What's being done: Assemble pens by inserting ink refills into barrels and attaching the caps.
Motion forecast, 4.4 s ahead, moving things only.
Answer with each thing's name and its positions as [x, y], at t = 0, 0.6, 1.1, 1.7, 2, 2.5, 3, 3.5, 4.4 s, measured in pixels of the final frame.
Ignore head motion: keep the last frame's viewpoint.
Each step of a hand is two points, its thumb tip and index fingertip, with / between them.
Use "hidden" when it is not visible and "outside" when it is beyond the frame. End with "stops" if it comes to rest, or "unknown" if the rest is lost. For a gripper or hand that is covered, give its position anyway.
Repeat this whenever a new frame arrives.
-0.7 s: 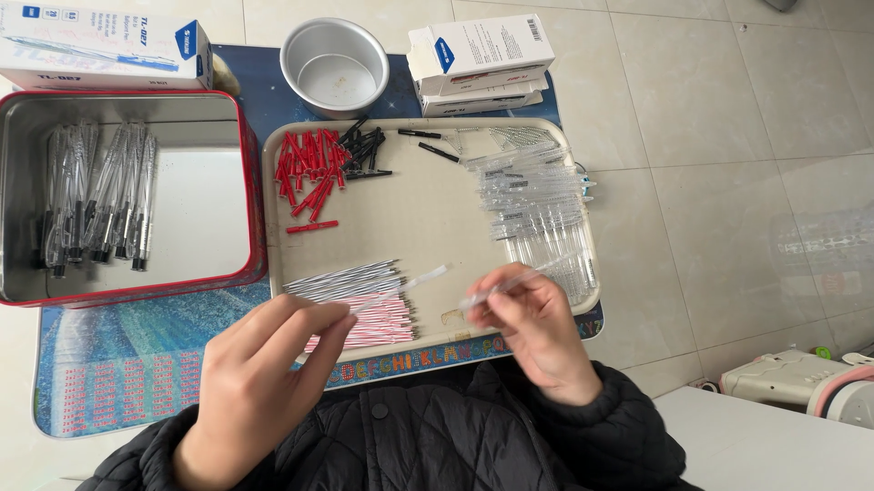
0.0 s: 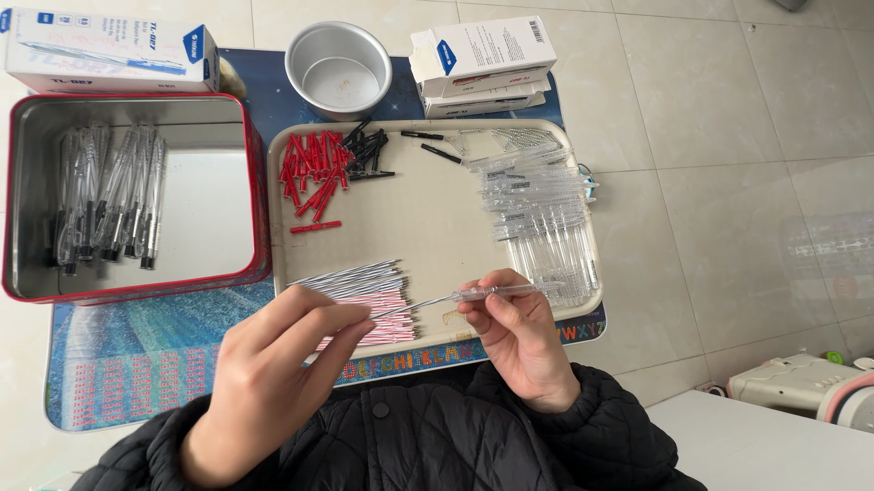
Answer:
clear pen barrel: [508, 289] [531, 283] [523, 283] [518, 289] [514, 289] [495, 324] [505, 323] [500, 322] [409, 308]
black pen cap: [371, 176] [371, 176] [399, 194] [454, 301] [447, 301] [438, 354] [441, 340] [445, 345] hidden
left hand: [363, 321]/[364, 315] [333, 183]/[350, 185] [359, 201]/[371, 202] [425, 315]/[416, 318] [423, 322]/[412, 321] [441, 387]/[448, 325] [458, 347]/[466, 329] [435, 384]/[460, 324] [385, 330]/[379, 336]
right hand: [489, 299]/[485, 286] [534, 291]/[531, 276] [515, 292]/[515, 277] [505, 300]/[501, 288] [497, 298]/[495, 283] [475, 347]/[465, 331] [462, 340]/[459, 320] [482, 341]/[467, 308] [474, 352]/[453, 268]

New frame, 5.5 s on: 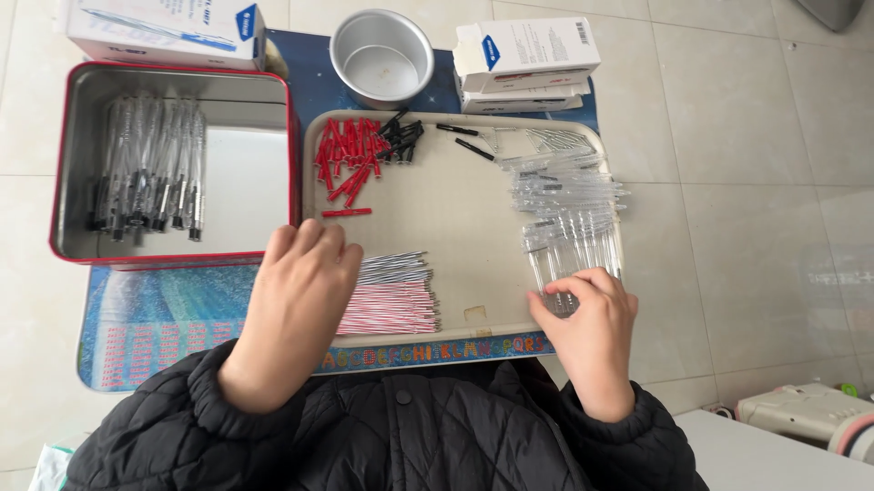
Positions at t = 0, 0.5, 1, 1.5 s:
clear pen barrel: [560, 280] [535, 271] [515, 283] [503, 248]
black-striped ink refill: hidden hidden [391, 246] [412, 244]
left hand: [338, 269]/[341, 276] [321, 258]/[333, 264] [322, 264]/[345, 262] [363, 268]/[364, 278]
right hand: [531, 297]/[546, 299] [555, 301]/[549, 301] [536, 274]/[524, 273] [500, 253]/[497, 248]

